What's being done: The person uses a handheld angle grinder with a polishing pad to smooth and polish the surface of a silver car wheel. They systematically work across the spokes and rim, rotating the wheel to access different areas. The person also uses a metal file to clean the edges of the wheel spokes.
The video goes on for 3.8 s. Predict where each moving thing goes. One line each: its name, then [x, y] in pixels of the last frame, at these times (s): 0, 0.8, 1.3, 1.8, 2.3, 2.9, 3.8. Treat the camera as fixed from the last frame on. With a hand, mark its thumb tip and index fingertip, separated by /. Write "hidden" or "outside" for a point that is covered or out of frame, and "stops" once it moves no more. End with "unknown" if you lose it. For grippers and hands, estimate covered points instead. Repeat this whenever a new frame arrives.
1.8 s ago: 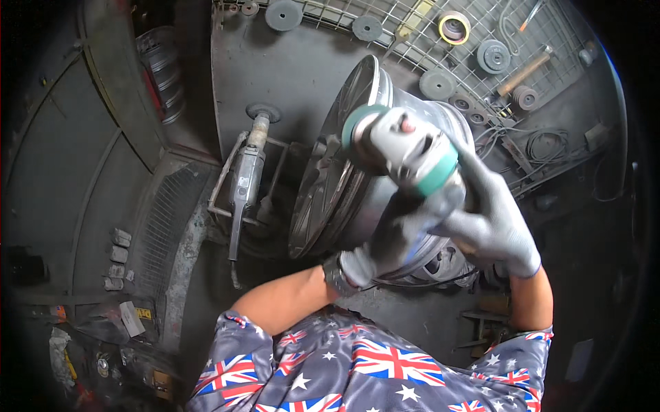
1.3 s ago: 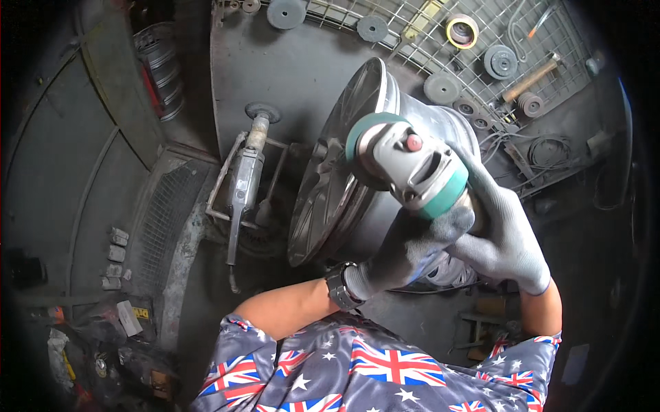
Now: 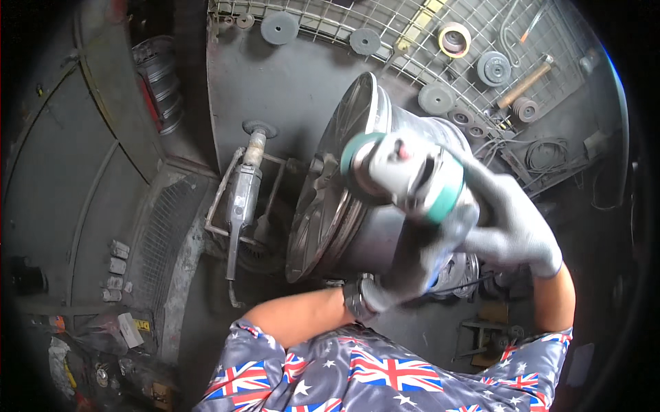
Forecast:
green and yellow angle grinder: [438, 194] [420, 257] [442, 161] [442, 149] [431, 175] [423, 205] [419, 197]
left hand: [462, 210]/[464, 191] [444, 267]/[449, 244] [444, 190]/[459, 181] [446, 167]/[459, 161] [428, 202]/[451, 185] [428, 209]/[444, 191] [421, 231]/[433, 218]
right hand: [454, 231]/[440, 145] [438, 287]/[426, 205] [455, 207]/[439, 133] [458, 190]/[442, 125] [451, 215]/[440, 137] [439, 247]/[436, 167] [442, 244]/[443, 167]

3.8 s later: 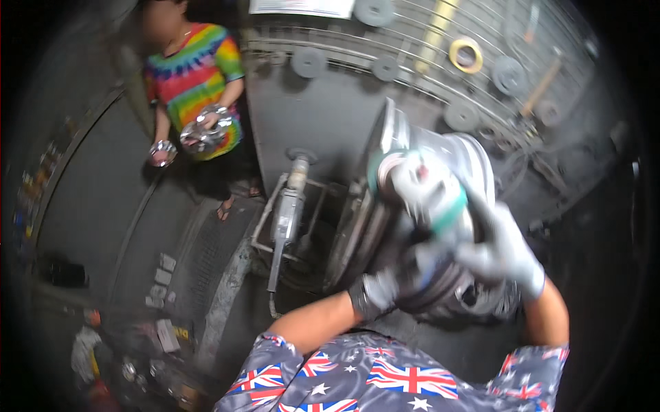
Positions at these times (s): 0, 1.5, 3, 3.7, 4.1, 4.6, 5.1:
green and yellow angle grinder: [443, 211] [453, 395] outside outside outside outside outside
silver multi-spoke car wheel: [415, 201] [415, 201] [417, 220] [415, 233] [427, 243] [424, 246] [403, 240]
left hand: [448, 244]/[461, 232] outside/[409, 401] [397, 163]/[395, 131] [405, 186]/[404, 155] [350, 317]/[356, 289] [342, 315]/[348, 305] [317, 262]/[322, 274]
right hand: [461, 252]/[461, 181] [463, 389]/[455, 368] outside/[450, 407] outside/[451, 405] outside/[448, 402] outside/[448, 406] outside/[456, 401]

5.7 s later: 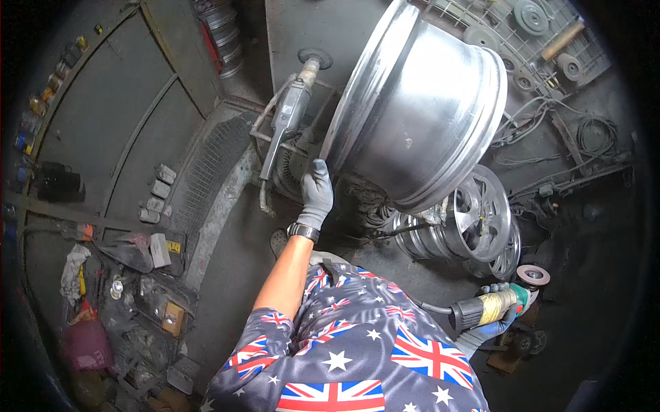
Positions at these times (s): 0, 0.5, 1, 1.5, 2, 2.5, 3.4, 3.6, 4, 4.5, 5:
green and yellow angle grinder: [500, 303] [499, 297] [488, 300] [491, 296] [499, 321] [497, 319] [476, 310] [468, 322] [459, 322] [468, 331] [458, 383]
silver multi-spoke car wheel: [416, 111] [423, 118] [433, 103] [452, 65] [456, 107] [446, 93] [355, 89] [330, 89] [310, 99] [333, 85] [422, 110]
left hand: [317, 159]/[321, 161] [331, 141]/[333, 158] [333, 138]/[336, 131] [434, 25]/[444, 11] [429, 4]/[436, 15] [411, 17]/[419, 27] [274, 111]/[272, 111] [249, 129]/[245, 128] [240, 128]/[236, 132] [261, 99]/[262, 105] [447, 113]/[438, 124]
right hand: [515, 308]/[508, 282] [516, 299]/[507, 272] [507, 305]/[500, 280] [505, 304]/[497, 278] [522, 328]/[516, 301] [517, 325]/[509, 299] [495, 318]/[488, 293] [486, 329]/[482, 307] [474, 337]/[475, 315] [484, 342]/[483, 320] [468, 393]/[473, 373]

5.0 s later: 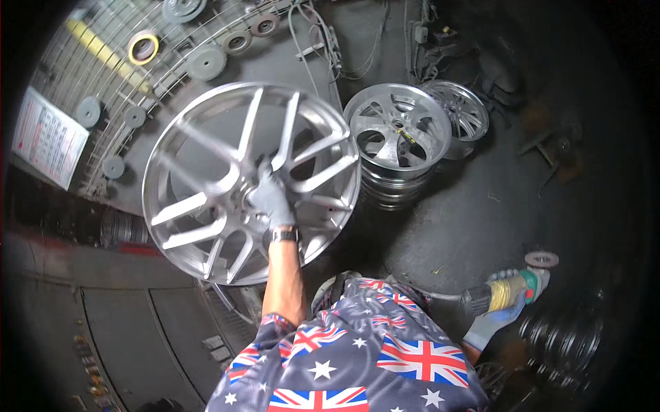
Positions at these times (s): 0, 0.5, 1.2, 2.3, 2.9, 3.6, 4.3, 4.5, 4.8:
green and yellow angle grinder: [507, 291] [514, 337] [462, 209] [375, 182] [413, 216] [428, 250] [406, 221] [399, 206] [398, 213]
silver multi-spoke car wheel: [252, 185] [256, 171] [255, 176] [246, 175] [251, 176] [251, 172] [240, 170] [248, 172] [254, 173]
left hand: [264, 163]/[273, 172] [273, 135]/[272, 157] [252, 191]/[250, 189] [194, 226]/[202, 232] [181, 183]/[181, 188] [182, 179]/[179, 176] [177, 172]/[178, 174] [180, 144]/[181, 147] [181, 151]/[182, 153]
right hand: [524, 292]/[516, 269] [505, 334]/[513, 320] [473, 201]/[456, 185] [375, 163]/[365, 163] [418, 202]/[407, 196] [442, 242]/[433, 232] [420, 212]/[414, 200] [407, 196]/[401, 183] [404, 203]/[399, 188]

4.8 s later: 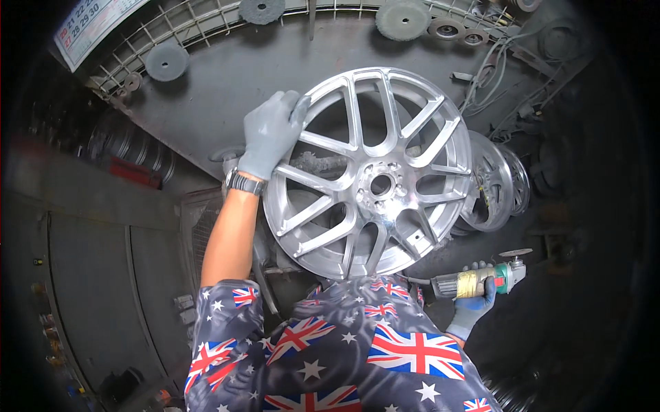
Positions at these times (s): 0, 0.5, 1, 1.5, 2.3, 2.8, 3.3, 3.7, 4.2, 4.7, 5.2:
green and yellow angle grinder: [478, 281] [478, 284] [470, 305] [491, 314] [558, 151] [518, 66] [506, 74] stops
silver multi-spoke car wheel: [373, 177] [373, 178] [373, 180] [373, 180] [375, 173] [356, 176] [353, 179] [348, 184] [362, 181] [366, 175] [366, 180]
metal file with black and yellow handle: [482, 193] [482, 193] [482, 193] [482, 193] [482, 193] [482, 193] [482, 193] [482, 193] [473, 186] [494, 150] [450, 240]
left hand: [304, 103]/[297, 105] [273, 222]/[273, 226] [404, 326]/[399, 310] [458, 351]/[462, 326] [402, 127]/[383, 105] [383, 140]/[369, 138] [375, 139]/[357, 139] [374, 142]/[359, 140] [388, 136]/[382, 132] [405, 139]/[394, 126] [266, 185]/[263, 193]
right hand: [492, 281]/[490, 263] [492, 282]/[487, 264] [482, 306]/[475, 285] [504, 323]/[497, 294] [548, 153]/[553, 143] [509, 68]/[512, 63] [499, 94]/[501, 91] [461, 182]/[462, 178] [461, 184]/[462, 182] [472, 153]/[471, 161] [460, 212]/[452, 223]

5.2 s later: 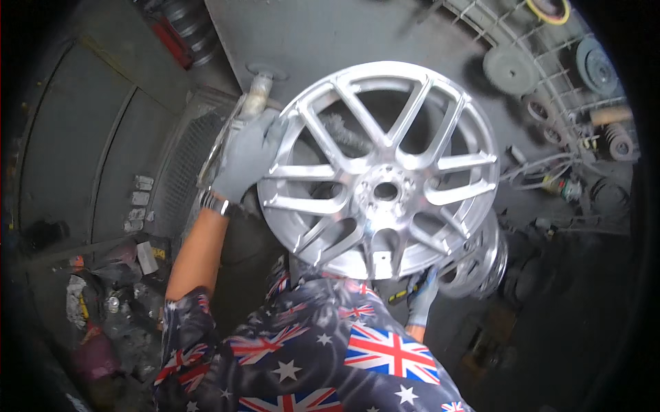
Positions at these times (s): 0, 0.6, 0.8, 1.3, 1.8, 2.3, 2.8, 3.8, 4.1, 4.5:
silver multi-spoke car wheel: [379, 177] [383, 181] [378, 179] [345, 153] [355, 160] [379, 186] [382, 191] [376, 180] stops
metal file with black and yellow handle: [415, 284] [421, 278] [439, 276] [447, 287] [436, 308] [402, 336] [394, 331] [433, 291] stops
left hand: [285, 117]/[278, 123] [273, 119]/[272, 112] [252, 139]/[257, 128] [238, 166]/[238, 164] [327, 281]/[319, 284] [358, 296]/[377, 277] [370, 291]/[394, 273] [248, 250]/[254, 241] [220, 197]/[224, 186] [247, 190]/[250, 180]
right hand: [439, 265]/[426, 270] [437, 260]/[424, 268] [454, 245]/[443, 255] [431, 261]/[421, 261] [419, 285]/[412, 282] [396, 321]/[394, 316] [385, 321]/[390, 312] [420, 268]/[414, 265] [423, 269]/[414, 271] [420, 270]/[411, 271]

